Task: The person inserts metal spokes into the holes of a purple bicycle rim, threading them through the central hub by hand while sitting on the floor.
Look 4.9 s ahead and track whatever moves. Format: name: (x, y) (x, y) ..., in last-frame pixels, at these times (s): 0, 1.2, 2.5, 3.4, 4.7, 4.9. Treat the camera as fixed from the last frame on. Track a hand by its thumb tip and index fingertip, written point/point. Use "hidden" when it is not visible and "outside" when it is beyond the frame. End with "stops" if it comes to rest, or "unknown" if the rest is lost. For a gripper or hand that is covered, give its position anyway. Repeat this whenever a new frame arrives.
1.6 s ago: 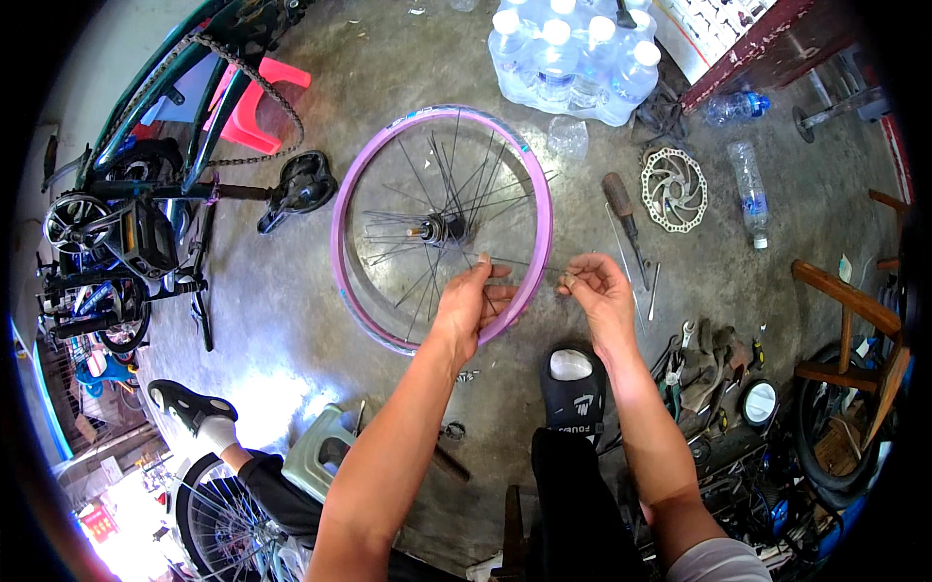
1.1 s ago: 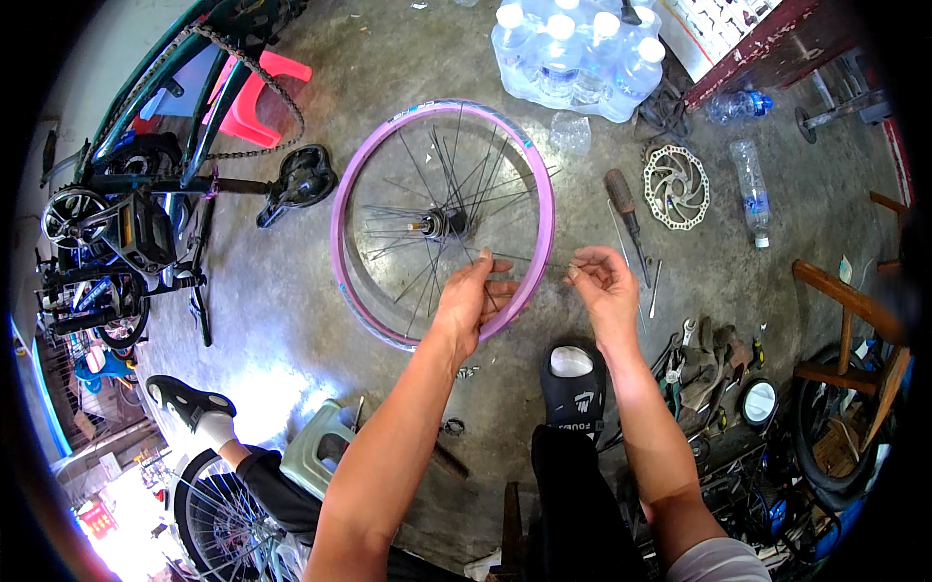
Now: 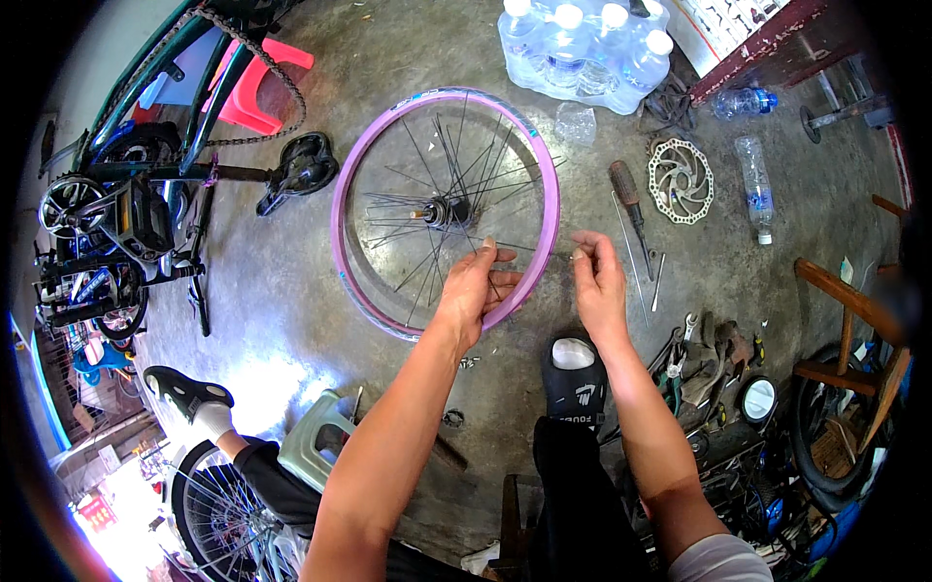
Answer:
right hand: (578, 252)/(578, 239) (593, 238)/(579, 229) (532, 323)/(526, 315) (521, 325)/(521, 317) (535, 313)/(517, 328) (535, 313)/(518, 329)

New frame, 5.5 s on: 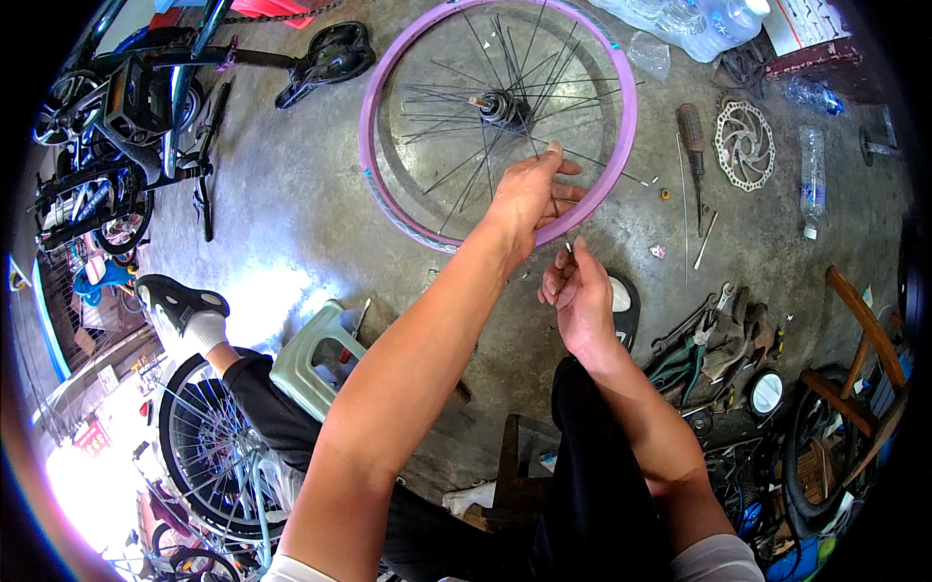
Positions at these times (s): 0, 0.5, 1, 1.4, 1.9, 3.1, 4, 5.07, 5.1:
left hand: (555, 144)/(575, 172) (549, 148)/(552, 168) (474, 315)/(469, 305) (503, 288)/(497, 276) (495, 287)/(488, 282) (524, 245)/(540, 251) (505, 239)/(516, 245) (534, 126)/(543, 146) (537, 125)/(545, 144)
right hand: (585, 240)/(558, 260) (575, 225)/(556, 227) (581, 221)/(562, 221) (583, 222)/(564, 222) (584, 223)/(564, 222) (605, 223)/(562, 226) (647, 70)/(651, 88) (615, 198)/(611, 230) (615, 198)/(611, 230)

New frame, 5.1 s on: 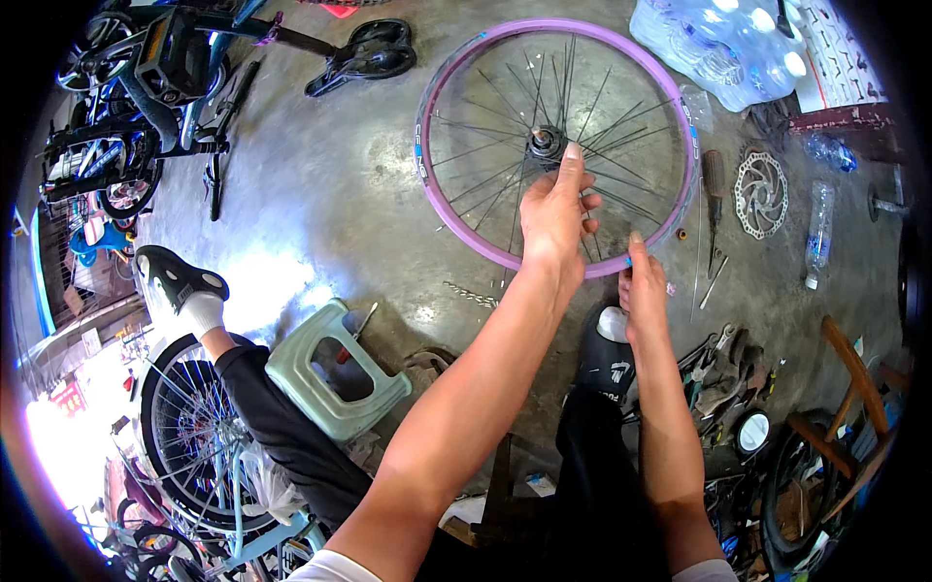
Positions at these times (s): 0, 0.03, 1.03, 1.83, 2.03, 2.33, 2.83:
left hand: (578, 155)/(582, 175) (582, 154)/(584, 173) (600, 173)/(597, 155) (599, 151)/(601, 137) (598, 156)/(593, 135) (596, 152)/(592, 136) (567, 183)/(558, 173)
right hand: (639, 234)/(630, 264) (639, 233)/(630, 264) (637, 236)/(631, 271) (639, 250)/(634, 284) (639, 252)/(634, 284) (634, 256)/(628, 287) (632, 257)/(630, 292)

